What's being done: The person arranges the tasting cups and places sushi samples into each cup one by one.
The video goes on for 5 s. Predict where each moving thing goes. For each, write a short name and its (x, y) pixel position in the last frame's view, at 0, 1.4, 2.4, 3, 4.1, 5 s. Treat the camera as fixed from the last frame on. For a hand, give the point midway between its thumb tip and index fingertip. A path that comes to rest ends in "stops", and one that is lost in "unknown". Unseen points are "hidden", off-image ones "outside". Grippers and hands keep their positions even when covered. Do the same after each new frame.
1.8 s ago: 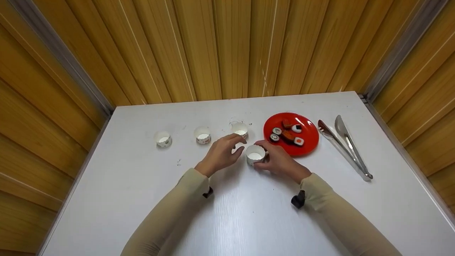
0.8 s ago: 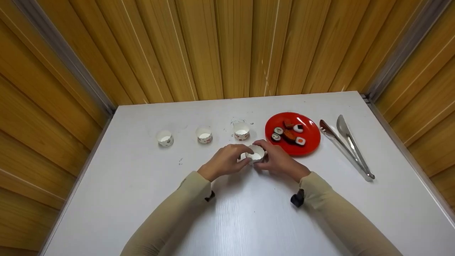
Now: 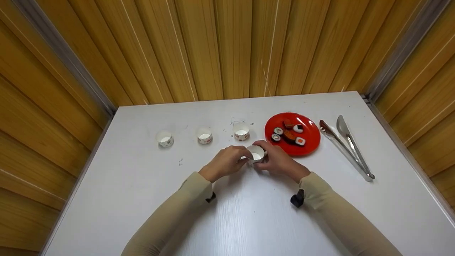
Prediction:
white patterned paper cup: (255, 153) (255, 150) (230, 140) (194, 141) (162, 155) (159, 162)
left hand: (253, 162) (254, 161) (232, 150) (198, 150) (165, 163) (163, 171)

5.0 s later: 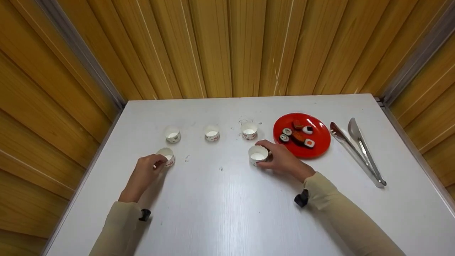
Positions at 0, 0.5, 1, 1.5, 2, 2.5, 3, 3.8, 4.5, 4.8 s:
left hand: (170, 167) (170, 166) (171, 166) (173, 159) (185, 154) (204, 152) (223, 152) (251, 156) (257, 158) (258, 161)

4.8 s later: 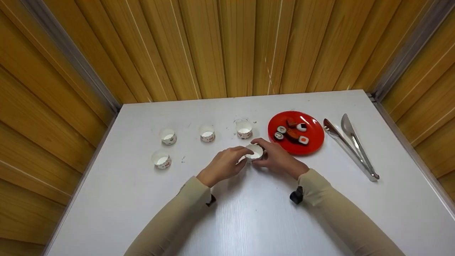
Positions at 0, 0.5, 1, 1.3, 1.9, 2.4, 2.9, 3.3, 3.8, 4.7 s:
white patterned paper cup: hidden (254, 152) (254, 152) (254, 152) (254, 151) (254, 150) (253, 145) (249, 140) (231, 138) (203, 143)
left hand: (253, 159) (253, 162) (252, 161) (252, 161) (253, 160) (253, 159) (254, 153) (250, 150) (234, 147) (205, 152)

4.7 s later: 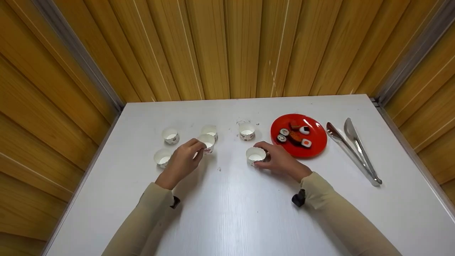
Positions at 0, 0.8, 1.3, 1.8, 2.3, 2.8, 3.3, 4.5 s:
white patterned paper cup: (206, 143) (202, 152) (202, 155) stops
left hand: (208, 152) (204, 160) (203, 163) (204, 163) (204, 164) (205, 165) (203, 160) (165, 151)
right hand: (257, 159) (257, 159) (257, 159) (256, 158) (252, 156) (252, 155) (252, 154) (261, 149)

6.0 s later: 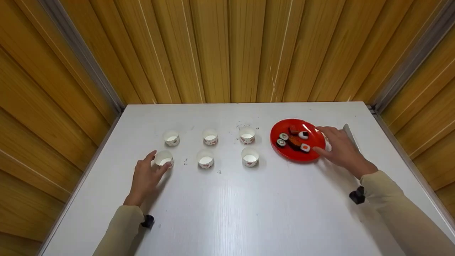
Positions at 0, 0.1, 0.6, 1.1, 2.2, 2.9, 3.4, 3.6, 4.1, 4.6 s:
metal tongs: (355, 151) (355, 151) (355, 151) (355, 151) (354, 155) (354, 154) (358, 147) (359, 142) (351, 138) (341, 137)
right hand: (319, 142) (323, 142) (336, 145) (343, 150) (349, 152) (352, 150) (358, 147) (359, 145) (351, 143) (345, 145)

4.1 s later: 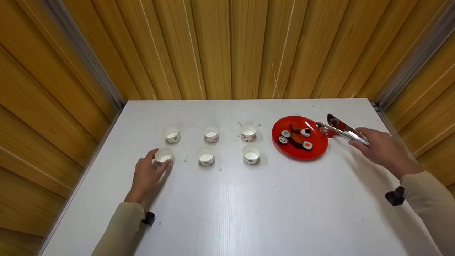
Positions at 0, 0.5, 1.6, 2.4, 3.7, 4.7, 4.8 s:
metal tongs: (354, 136) (345, 134) (336, 135) (336, 135) (339, 132) (322, 122) (317, 122)
white rice sushi with black seaweed: (306, 132) (306, 132) (306, 132) (305, 132) (307, 129) (290, 121) (284, 121)
right hand: (355, 141) (348, 142) (340, 141) (341, 142) (344, 139) (329, 129) (324, 128)

